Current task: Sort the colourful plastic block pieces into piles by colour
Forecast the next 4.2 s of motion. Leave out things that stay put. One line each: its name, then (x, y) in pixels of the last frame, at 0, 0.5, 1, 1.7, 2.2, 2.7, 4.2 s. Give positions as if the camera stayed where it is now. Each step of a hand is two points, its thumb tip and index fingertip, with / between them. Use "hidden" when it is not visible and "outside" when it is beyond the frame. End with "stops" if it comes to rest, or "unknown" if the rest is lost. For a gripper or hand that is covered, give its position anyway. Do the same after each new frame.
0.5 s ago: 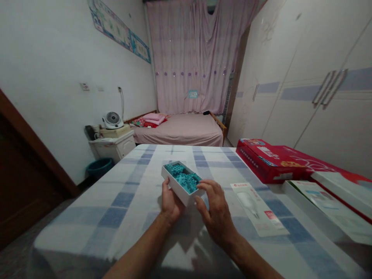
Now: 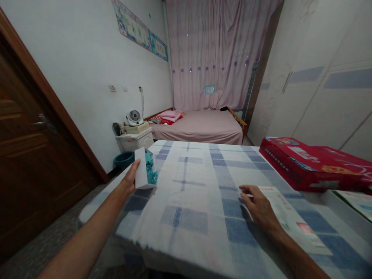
small white box with grey interior: (143, 169) (152, 174) (150, 155) (218, 185) (198, 153) (183, 150) (183, 150)
teal plastic block pieces: (151, 169) (165, 177) (160, 177) stops
printed card with plain white back: (357, 203) (357, 203) (357, 203) (357, 203) (357, 203) (357, 203) (370, 218)
left hand: (143, 160)/(149, 164) (159, 158)/(155, 160) (153, 153)/(144, 148) (206, 174)/(220, 184) (207, 187)/(208, 191) (205, 188)/(209, 188) (208, 186)/(207, 186)
right hand: (244, 193)/(239, 189) (243, 196)/(237, 193) (242, 197)/(237, 195) (228, 195)/(225, 198) (203, 157)/(201, 161) (195, 160)/(196, 157) outside

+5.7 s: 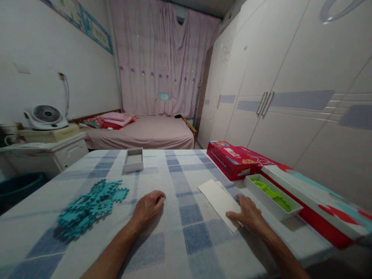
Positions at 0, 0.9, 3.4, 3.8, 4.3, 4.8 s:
long white box: (271, 195) (271, 195) (148, 185) (95, 202) (51, 214) (46, 206)
lime green plastic block pieces: (272, 195) (272, 195) (164, 176) (131, 184) (102, 202) (98, 196)
light bulb package card: (226, 191) (184, 162) hidden hidden hidden hidden
printed card with plain white back: (221, 203) (178, 170) hidden hidden hidden hidden
left hand: (162, 198)/(165, 199) (161, 199)/(165, 200) (140, 181)/(140, 177) (91, 199)/(93, 188) (86, 200)/(89, 195) unknown
right hand: (232, 212)/(236, 198) (190, 171)/(188, 166) (172, 186)/(171, 190) (140, 180)/(142, 186) (88, 193)/(103, 188) (83, 186)/(101, 181)

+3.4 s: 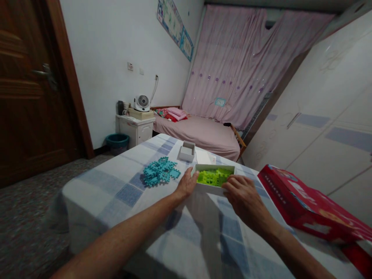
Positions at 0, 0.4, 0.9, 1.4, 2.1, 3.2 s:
long white box: (214, 179) (189, 172) (176, 168) (180, 163) (192, 171) (233, 226)
lime green plastic block pieces: (214, 177) (188, 170) (167, 172) (166, 167) (171, 179) (171, 179)
left hand: (195, 171)/(193, 168) (164, 167)/(166, 161) (160, 166)/(161, 163) unknown
right hand: (226, 190)/(223, 193) (201, 170)/(200, 176) (167, 163)/(174, 164) (168, 157)/(176, 159) (179, 163)/(188, 166) (247, 253)/(239, 251)

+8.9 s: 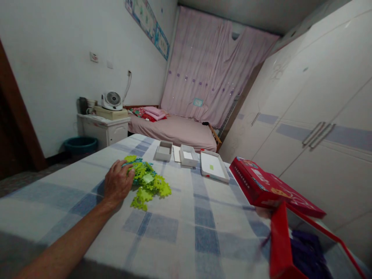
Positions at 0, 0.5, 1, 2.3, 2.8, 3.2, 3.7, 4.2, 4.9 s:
red shoebox: hidden hidden (228, 210) (166, 160) (163, 159) (162, 158) (145, 139) (135, 143) (147, 141)
purple plastic block pieces: hidden hidden (212, 199) hidden hidden hidden hidden hidden (151, 175)
left hand: (133, 169)/(134, 166) (134, 169)/(136, 167) (138, 170)/(141, 165) (148, 185)/(156, 181) unknown

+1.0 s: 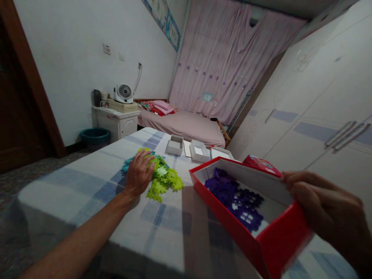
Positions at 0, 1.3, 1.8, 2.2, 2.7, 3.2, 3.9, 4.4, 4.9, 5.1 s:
red shoebox: (250, 209) (181, 155) (177, 153) (174, 152) (160, 133) (150, 136) (161, 134) (180, 131) (216, 141) (231, 145)
purple plastic block pieces: (235, 198) hidden hidden hidden hidden hidden (166, 169) (172, 166) stops
left hand: (153, 163)/(156, 158) (163, 178)/(171, 175) unknown
right hand: (294, 192)/(291, 204) (219, 103)/(229, 76) (199, 149)/(205, 126) (200, 149)/(190, 152) (191, 148)/(181, 148) (190, 150)/(183, 150) (193, 151)/(189, 150) (209, 154)/(203, 153) unknown

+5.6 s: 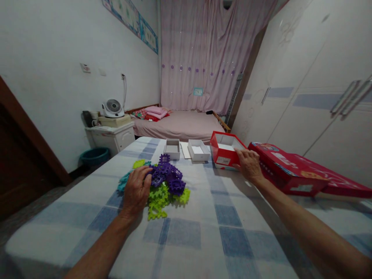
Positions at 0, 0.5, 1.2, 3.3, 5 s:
crimson printed gift box: (285, 168) (285, 168) (285, 168) (294, 167) (289, 168)
left hand: (149, 176)/(153, 171) (143, 173)/(146, 169) (143, 172)/(144, 169) (144, 178)/(148, 164) unknown
right hand: (236, 162)/(236, 149) (180, 171)/(179, 166) (162, 160)/(166, 165) (291, 180)/(292, 177) (310, 175)/(304, 178)

